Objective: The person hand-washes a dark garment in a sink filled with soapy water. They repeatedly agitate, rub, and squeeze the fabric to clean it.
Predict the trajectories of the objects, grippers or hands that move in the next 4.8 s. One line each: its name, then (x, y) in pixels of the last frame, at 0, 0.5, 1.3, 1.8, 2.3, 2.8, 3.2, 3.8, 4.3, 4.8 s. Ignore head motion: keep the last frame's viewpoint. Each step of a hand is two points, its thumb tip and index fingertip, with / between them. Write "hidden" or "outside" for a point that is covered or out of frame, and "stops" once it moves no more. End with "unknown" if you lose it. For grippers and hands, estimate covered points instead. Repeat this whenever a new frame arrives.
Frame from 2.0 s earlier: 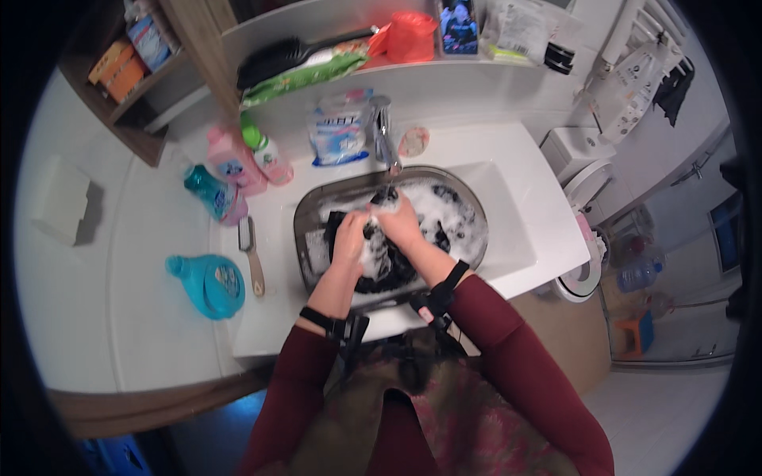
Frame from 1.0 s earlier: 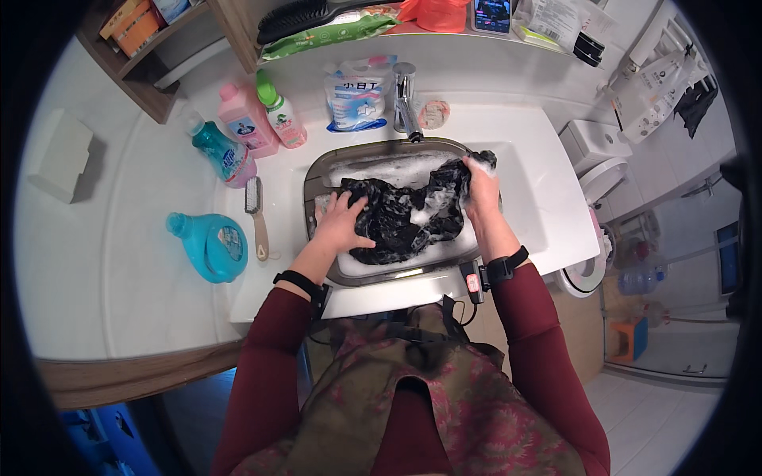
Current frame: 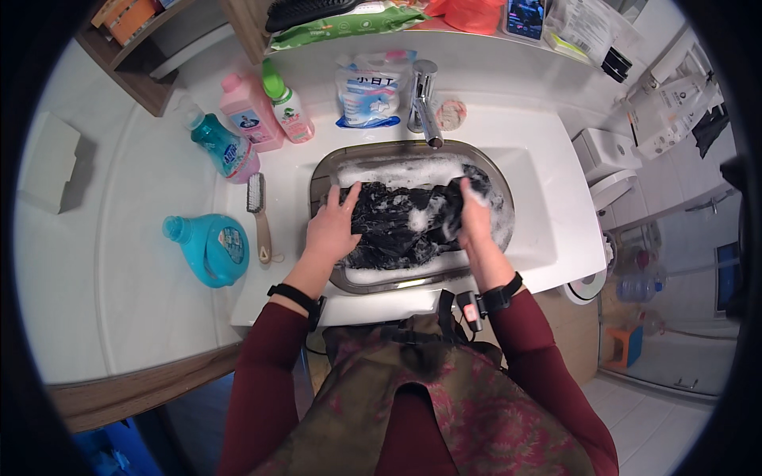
wet black garment: (402, 223) (397, 227) (390, 235) (394, 230) (398, 229) (399, 226) (396, 227) (391, 232) (408, 224) (404, 250)
left hand: (356, 235)/(353, 187) (351, 233)/(337, 214) (356, 237)/(349, 218) (360, 237)/(352, 214) (361, 239)/(353, 214) (364, 240)/(356, 211) (366, 241)/(357, 211) (365, 239)/(358, 208) (365, 245)/(357, 212) (371, 241)/(359, 211)
right hand: (463, 178)/(460, 183) (436, 207)/(451, 189) (386, 207)/(385, 189) (401, 209)/(400, 184) (419, 195)/(423, 181) (432, 194)/(433, 177) (418, 205)/(412, 187) (410, 200)/(408, 183) (376, 228)/(368, 210) (392, 218)/(387, 200)

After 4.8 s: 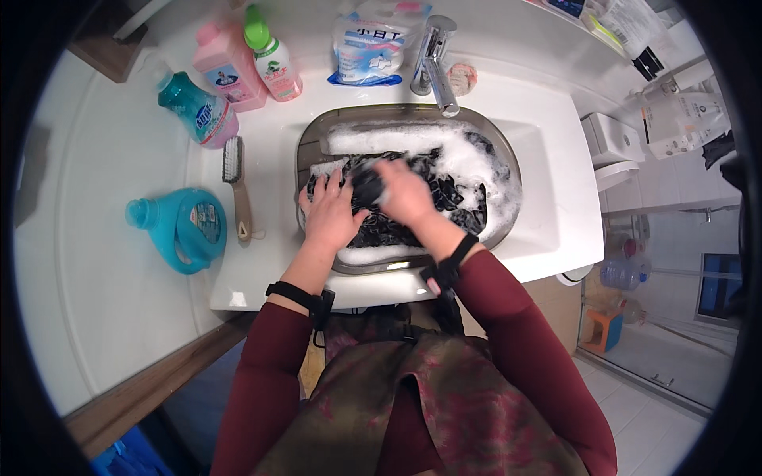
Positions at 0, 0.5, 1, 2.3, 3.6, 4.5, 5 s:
wet black garment: (399, 224) (392, 203) (394, 197) (387, 208) (404, 177) (389, 194) (396, 198)
right hand: (387, 188)/(383, 167) (415, 166)/(418, 149) (424, 164)/(424, 149) (394, 181)/(387, 154) (380, 199)/(370, 183) (401, 181)/(400, 169) (415, 173)/(414, 160)

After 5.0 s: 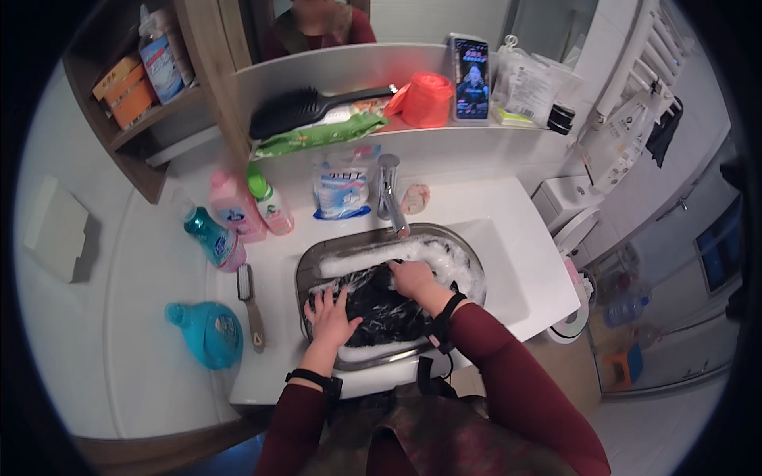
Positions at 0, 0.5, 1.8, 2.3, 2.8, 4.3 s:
right hand: (394, 284)/(391, 274) (380, 296)/(374, 285) (381, 297)/(370, 282) (398, 280)/(400, 267) (386, 280)/(385, 260) (390, 279)/(389, 267)

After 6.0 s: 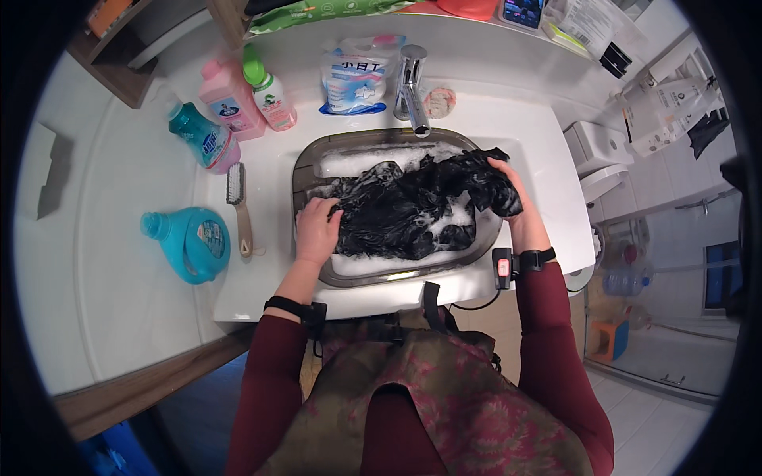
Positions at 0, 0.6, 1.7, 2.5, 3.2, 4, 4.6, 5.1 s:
wet black garment: (402, 207) (390, 209) (387, 219) (383, 216) (386, 220) (396, 209) (401, 205) (382, 216)
left hand: (339, 215)/(337, 205) (299, 205)/(304, 204) (341, 227)/(344, 215) (344, 225)/(344, 214) (348, 225)/(347, 214) (345, 220)/(347, 209) (351, 221)/(346, 197) (344, 233)/(343, 212)
right hand: (484, 161)/(472, 167) (496, 168)/(493, 163) (393, 196)/(401, 181) (390, 197)/(393, 181) (397, 198)/(400, 181) (444, 248)/(459, 219) (465, 187)/(457, 184) (375, 195)/(379, 179)

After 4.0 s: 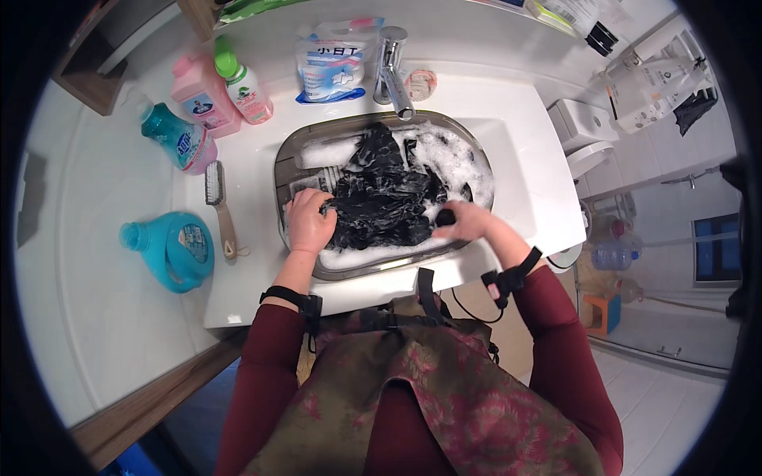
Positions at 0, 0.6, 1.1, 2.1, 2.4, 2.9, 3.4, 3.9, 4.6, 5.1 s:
wet black garment: (381, 196) (387, 192) (369, 205) (379, 195) (373, 202) (364, 203) (374, 205) (390, 201) (361, 199) (368, 200)
left hand: (330, 211)/(330, 200) (336, 212)/(329, 187) (329, 225)/(327, 203) (305, 207)/(294, 200) (314, 213)/(318, 201) (293, 207)/(294, 200) (312, 211)/(308, 196) (343, 217)/(330, 198) (315, 223)/(322, 211) (346, 228)/(343, 210)
right hand: (434, 233)/(446, 202) (453, 169)/(443, 166) (360, 183)/(363, 166) (427, 146)/(434, 146) (390, 204)/(402, 163) (404, 181)/(407, 151) (417, 163)/(404, 157) (440, 165)/(428, 156) (379, 199)/(387, 166) (387, 178)/(386, 154)

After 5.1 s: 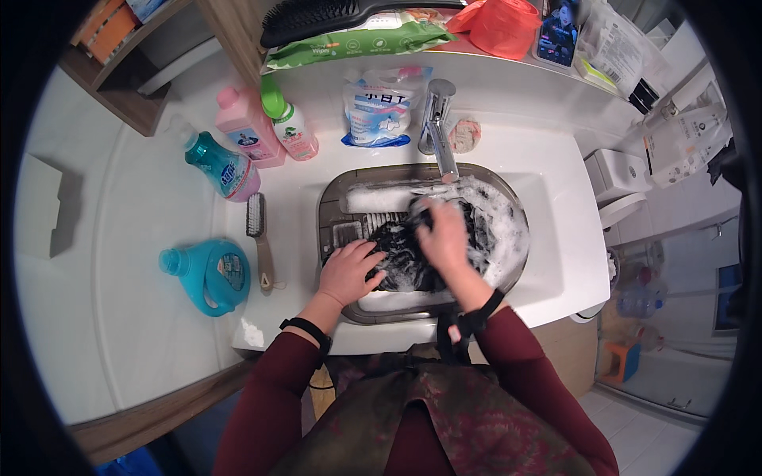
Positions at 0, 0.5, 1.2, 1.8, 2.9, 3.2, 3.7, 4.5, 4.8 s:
wet black garment: (405, 250) (403, 257) (410, 253) (436, 256) (436, 257) (406, 253) (433, 254) stops
right hand: (425, 230)/(426, 207) (413, 243)/(407, 220) (409, 232)/(410, 212) (393, 245)/(383, 224) (397, 259)/(384, 243) (415, 248)/(407, 232) (398, 238)/(387, 225) (406, 255)/(391, 237) (404, 255)/(393, 238)

